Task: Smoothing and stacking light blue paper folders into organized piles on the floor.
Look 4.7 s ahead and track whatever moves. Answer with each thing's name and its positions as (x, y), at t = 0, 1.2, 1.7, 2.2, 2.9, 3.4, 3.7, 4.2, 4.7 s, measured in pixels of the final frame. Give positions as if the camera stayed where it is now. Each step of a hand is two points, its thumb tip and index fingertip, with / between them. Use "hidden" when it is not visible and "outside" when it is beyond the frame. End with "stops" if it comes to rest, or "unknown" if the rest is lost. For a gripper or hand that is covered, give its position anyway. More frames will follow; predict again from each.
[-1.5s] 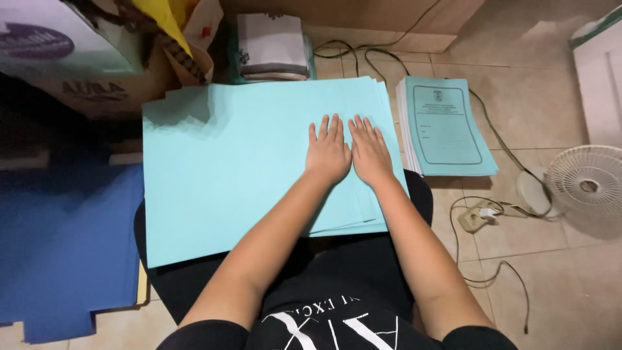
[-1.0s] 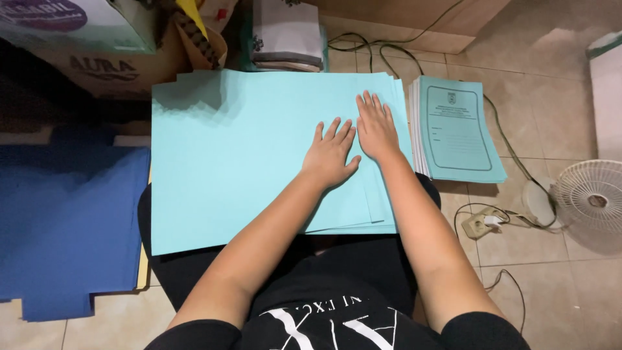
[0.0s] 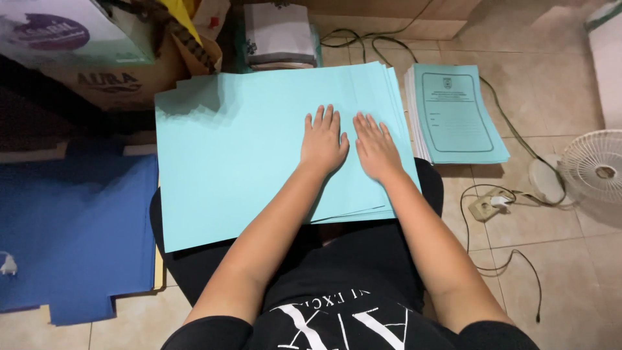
light blue paper folder: (264, 160) (273, 157) (270, 159) (313, 145) (316, 159) (317, 150) (309, 148) (297, 152) (307, 150)
left hand: (345, 135)/(336, 113) (359, 145)/(338, 113) (342, 156)/(332, 132) (327, 185)/(335, 169) (278, 178)/(251, 149) (312, 141)/(306, 120) (317, 161)/(307, 130) (276, 143)/(253, 126) (315, 130)/(299, 107)
right hand: (358, 138)/(355, 118) (370, 210)/(373, 187) (376, 184)/(373, 179) (431, 164)/(431, 156) (343, 190)/(345, 167) (339, 185)/(344, 158) (320, 143)/(330, 115) (318, 130)/(324, 107) (325, 138)/(333, 114)

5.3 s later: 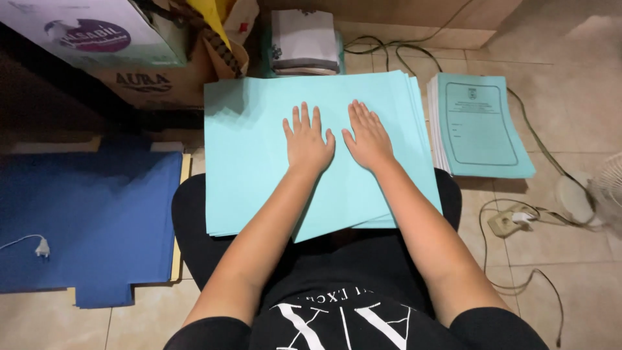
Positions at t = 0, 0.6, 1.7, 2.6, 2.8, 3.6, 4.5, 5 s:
left hand: (329, 132)/(315, 110) (321, 131)/(310, 111) (322, 132)/(309, 112) (321, 130)/(308, 110) (320, 130)/(308, 111) (318, 128)/(303, 111) (319, 128)/(303, 109) (327, 119)/(302, 108)
right hand: (343, 129)/(350, 106) (325, 130)/(326, 104) (345, 129)/(351, 107) (347, 150)/(359, 128) (353, 178)/(367, 151) (324, 96)/(334, 77) (337, 126)/(348, 101) (320, 100)/(333, 79)

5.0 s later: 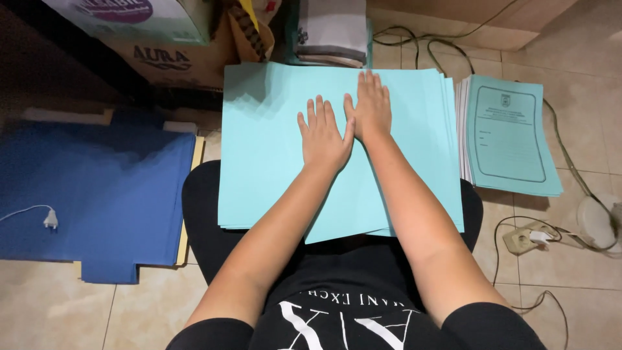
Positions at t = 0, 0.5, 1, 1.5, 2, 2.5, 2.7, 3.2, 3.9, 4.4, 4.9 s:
left hand: (353, 120)/(327, 105) (318, 147)/(302, 122) (322, 115)/(297, 93) (320, 107)/(302, 87) (320, 104)/(300, 85) (319, 106)/(300, 86) (317, 105)/(298, 84) (317, 108)/(299, 87) (321, 133)/(308, 110) (332, 160)/(320, 132) (329, 166)/(319, 139)
right hand: (346, 97)/(363, 75) (364, 136)/(381, 113) (364, 132)/(381, 109) (326, 107)/(327, 82) (374, 144)/(386, 121) (363, 147)/(377, 121) (322, 132)/(321, 101) (367, 126)/(382, 102) (337, 171)/(347, 137) (319, 117)/(324, 85) (348, 106)/(366, 85)

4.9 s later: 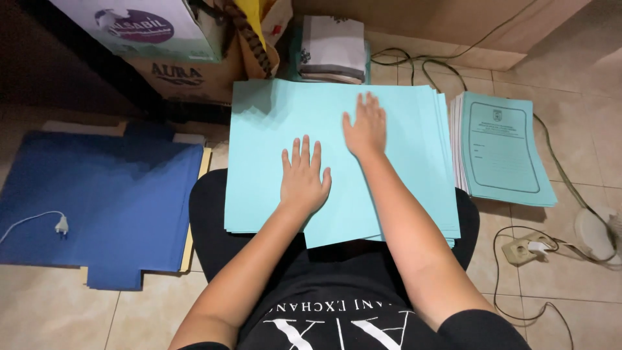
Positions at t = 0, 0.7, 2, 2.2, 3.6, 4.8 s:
left hand: (327, 169)/(317, 145) (328, 128)/(303, 105) (321, 115)/(304, 97) (321, 115)/(306, 97) (303, 162)/(291, 139) (311, 121)/(295, 103)
right hand: (344, 116)/(361, 97) (352, 127)/(366, 106) (337, 113)/(347, 94) (335, 111)/(345, 92) (366, 148)/(373, 130) (349, 117)/(364, 100)

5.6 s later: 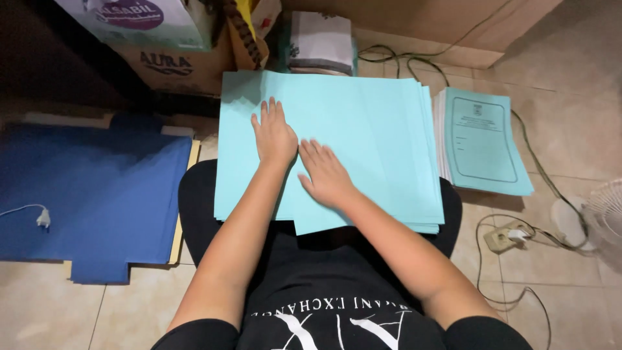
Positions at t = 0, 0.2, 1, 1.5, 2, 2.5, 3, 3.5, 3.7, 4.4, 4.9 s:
light blue paper folder: (330, 154) (330, 153) (326, 156) (340, 162) (358, 156) (341, 174) (433, 153) (500, 149) (486, 150) (482, 147) (487, 148)
left hand: (282, 125)/(278, 105) (278, 121)/(279, 104) (316, 154)/(304, 129) (314, 239)/(330, 216) (336, 196)/(304, 159) (345, 193)/(327, 190) (389, 182)/(383, 165) stops
right hand: (299, 176)/(301, 146) (292, 135)/(285, 108) (350, 158)/(366, 138) (350, 211)/(361, 181) (414, 200)/(408, 205) (385, 226)/(378, 214) (448, 225)/(450, 216) (495, 188)/(499, 186) (486, 189)/(487, 188) (484, 189)/(487, 193) (471, 200)/(478, 197)

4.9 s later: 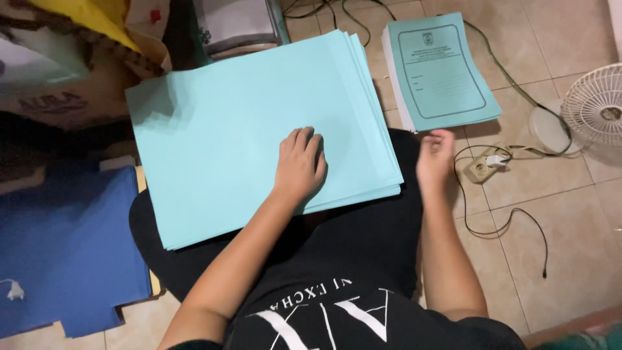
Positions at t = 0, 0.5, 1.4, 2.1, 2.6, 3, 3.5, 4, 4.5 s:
light blue paper folder: (264, 138) (264, 138) (254, 141) (238, 141) (233, 173) (219, 160) stops
left hand: (322, 153)/(319, 136) (320, 157)/(318, 139) (315, 159)/(314, 142) (229, 182)/(221, 169) (299, 142)/(291, 122) (284, 138)/(275, 114) (277, 137)/(266, 111) stops
right hand: (428, 139)/(433, 133) (377, 166)/(385, 153) (367, 165)/(371, 165) (358, 168)/(348, 146) (359, 186)/(339, 162) (302, 206)/(298, 175) (307, 157)/(285, 137) (292, 129)/(282, 108) (303, 148)/(293, 127)

